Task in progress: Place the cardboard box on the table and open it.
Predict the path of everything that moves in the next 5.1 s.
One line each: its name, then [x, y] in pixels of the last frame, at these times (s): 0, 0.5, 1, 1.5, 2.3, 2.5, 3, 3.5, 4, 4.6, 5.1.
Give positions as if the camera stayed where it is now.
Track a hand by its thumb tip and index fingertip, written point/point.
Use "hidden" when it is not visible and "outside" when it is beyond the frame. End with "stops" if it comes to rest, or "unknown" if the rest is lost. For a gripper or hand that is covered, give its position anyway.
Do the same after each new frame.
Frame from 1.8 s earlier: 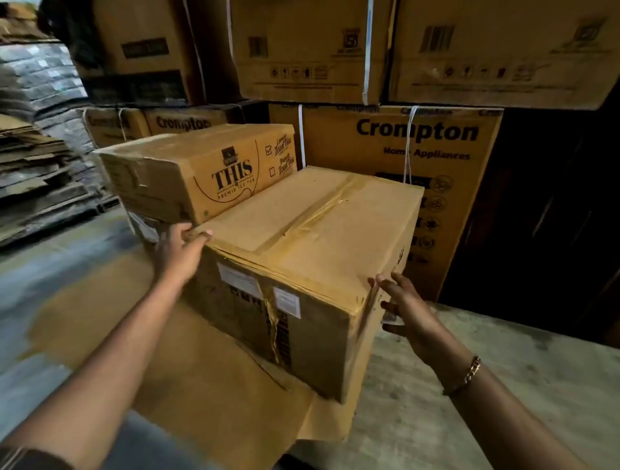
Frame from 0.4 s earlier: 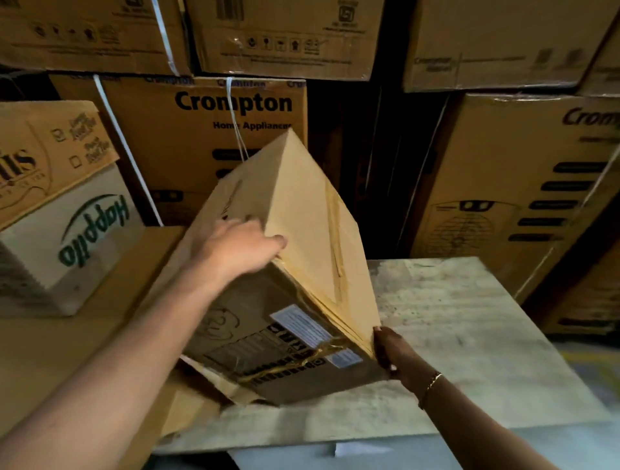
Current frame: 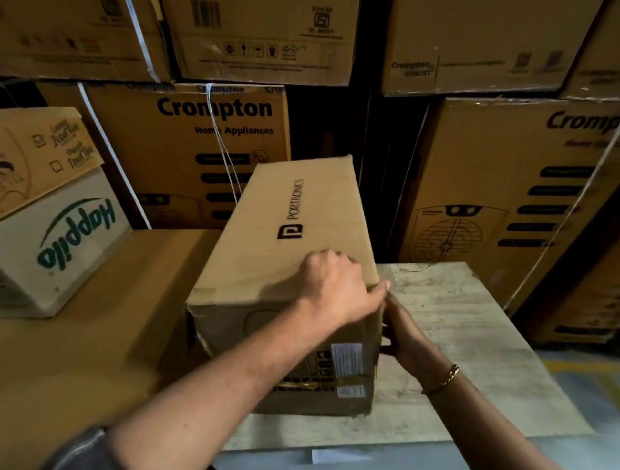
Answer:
large brown Portronics cardboard box: [289, 281] [306, 277] [317, 273] [418, 292] [474, 311] [451, 309] [469, 301] [453, 304] [489, 307] [542, 322] [541, 316]
left hand: [389, 277]/[338, 275] [250, 262]/[224, 253] [254, 252]/[274, 266] [514, 327]/[484, 255] [434, 293]/[397, 272] [390, 301]/[356, 279] [386, 301]/[351, 276] [392, 305]/[355, 307] [423, 308]/[393, 309] [474, 330]/[434, 329] [463, 307]/[418, 297]
right hand: [381, 286]/[359, 302] [369, 274]/[374, 266] [389, 269]/[391, 269] [546, 335]/[535, 351] [535, 325]/[523, 294] [468, 352]/[459, 327] outside [562, 328]/[569, 338] [604, 311]/[597, 317] outside [615, 300]/[610, 267]

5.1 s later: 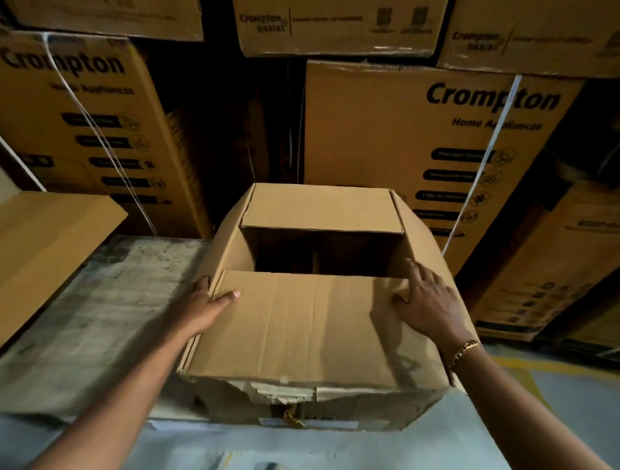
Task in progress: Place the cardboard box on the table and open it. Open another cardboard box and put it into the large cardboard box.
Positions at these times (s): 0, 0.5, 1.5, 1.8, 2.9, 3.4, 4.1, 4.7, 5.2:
large brown Portronics cardboard box: [320, 305] [318, 281] [317, 274] [316, 267] [309, 325] [309, 333] [316, 320] [288, 300] [288, 300]
left hand: [238, 290]/[211, 277] [238, 250]/[237, 236] [256, 238]/[246, 209] [281, 262]/[273, 281] [250, 415]/[237, 380] [261, 418]/[243, 373] [199, 352]/[202, 337] [138, 380]/[123, 341] outside
right hand: [394, 295]/[408, 259] [339, 236]/[357, 224] [349, 255]/[353, 258] [366, 272]/[376, 278] [384, 411]/[388, 393] [366, 416]/[381, 378] [432, 366]/[434, 348] [341, 361]/[363, 312] outside/[5, 266]

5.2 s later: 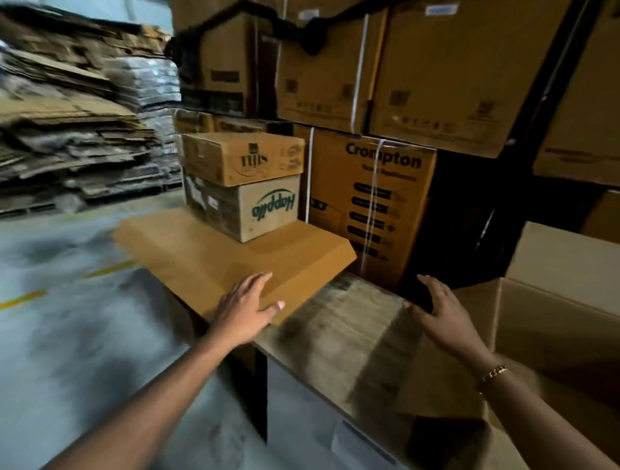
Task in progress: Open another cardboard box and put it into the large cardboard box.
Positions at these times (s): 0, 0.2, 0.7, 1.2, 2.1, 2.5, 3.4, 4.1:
small orange THIS cardboard box: [244, 157] [244, 157] [244, 157] [244, 157] [239, 163] [240, 163] [295, 220] [321, 245]
left hand: [282, 300]/[269, 270] [213, 263]/[206, 239] [187, 208]/[182, 197] [179, 157]/[177, 156] [192, 127]/[196, 138] [195, 132]/[198, 143] [248, 169]/[261, 184] [304, 212]/[319, 198]
right hand: [404, 304]/[418, 276] [318, 270]/[336, 249] [263, 204]/[279, 195] [237, 160]/[255, 165] [228, 137]/[246, 161] [238, 145]/[240, 160] [304, 237]/[299, 244] [329, 307]/[325, 308]

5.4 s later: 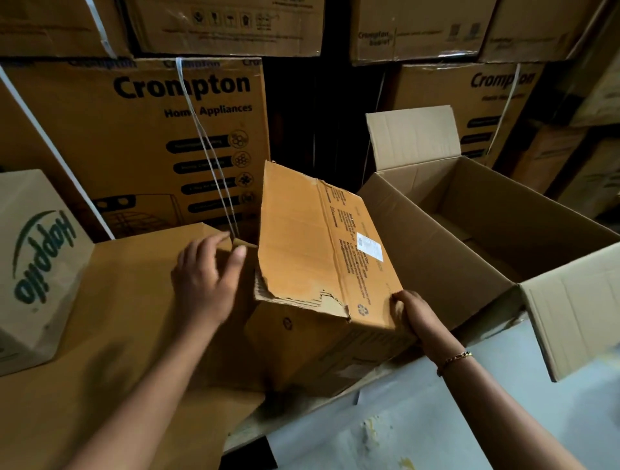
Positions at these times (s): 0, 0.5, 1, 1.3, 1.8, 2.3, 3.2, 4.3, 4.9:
small orange THIS cardboard box: [325, 291] [314, 294] [324, 298] [330, 292] [326, 304] [324, 304] [319, 298] [570, 85] [530, 165]
left hand: [240, 250]/[228, 240] [227, 338]/[217, 338] [234, 316]/[231, 317] [235, 281]/[241, 284] [258, 348]/[281, 348] [219, 323]/[233, 344] [296, 326]/[273, 340] [535, 145]/[487, 143] [512, 187]/[486, 194]
right hand: [394, 293]/[389, 299] [392, 283]/[400, 302] [410, 278]/[407, 287] [399, 292]/[389, 310] [395, 279]/[378, 296] [431, 275]/[396, 294] [361, 315]/[372, 311] outside [613, 167]/[591, 168]

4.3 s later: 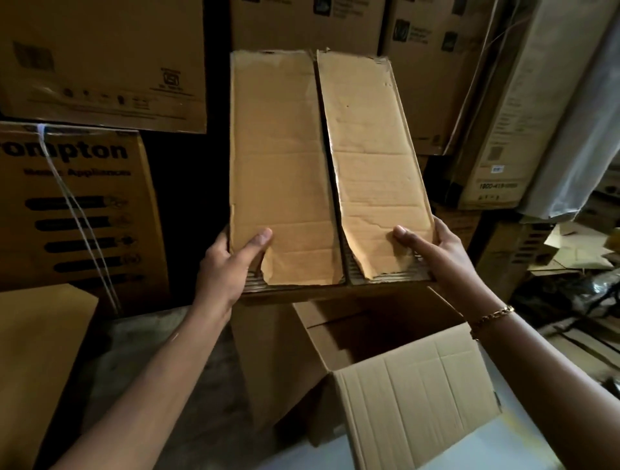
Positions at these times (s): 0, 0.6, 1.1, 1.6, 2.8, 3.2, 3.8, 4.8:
small orange THIS cardboard box: [325, 179] [363, 244] [353, 290] [355, 311] [363, 302] [363, 304] [372, 300] [366, 300]
left hand: [270, 232]/[252, 226] [333, 265]/[319, 270] [336, 311]/[318, 313] [346, 352]/[323, 332] [308, 299]/[292, 292] [315, 308]/[294, 288] [329, 316]/[308, 304] [341, 321]/[315, 314]
right hand: [398, 231]/[413, 214] [415, 253]/[425, 250] [397, 294]/[399, 296] [372, 321]/[369, 296] [412, 270]/[406, 255] [406, 289]/[394, 273] [412, 294]/[415, 311] [418, 319]/[403, 285]

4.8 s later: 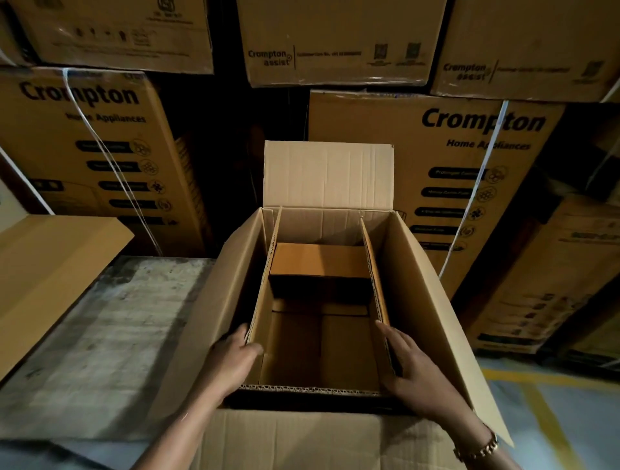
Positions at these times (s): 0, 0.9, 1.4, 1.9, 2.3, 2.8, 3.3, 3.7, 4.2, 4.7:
small orange THIS cardboard box: [320, 320] [322, 310] [326, 321] [330, 318] [332, 316] [328, 306] [327, 294] [325, 293] [325, 302] [322, 309]
left hand: [259, 340]/[242, 318] [275, 318]/[256, 285] [281, 253]/[262, 235] [276, 240]/[275, 228] [278, 239]/[275, 224] [268, 237]/[266, 222] [271, 237]/[268, 221] [272, 237]/[268, 222] [278, 243]/[260, 227] [263, 262]/[243, 227]
right hand: [378, 378]/[375, 318] [368, 318]/[371, 290] [338, 280]/[339, 258] [341, 254]/[339, 248] [339, 254]/[341, 248] [337, 234]/[341, 231] [342, 206]/[352, 206] [357, 209]/[364, 194] [379, 251]/[397, 232] [357, 277]/[373, 241]

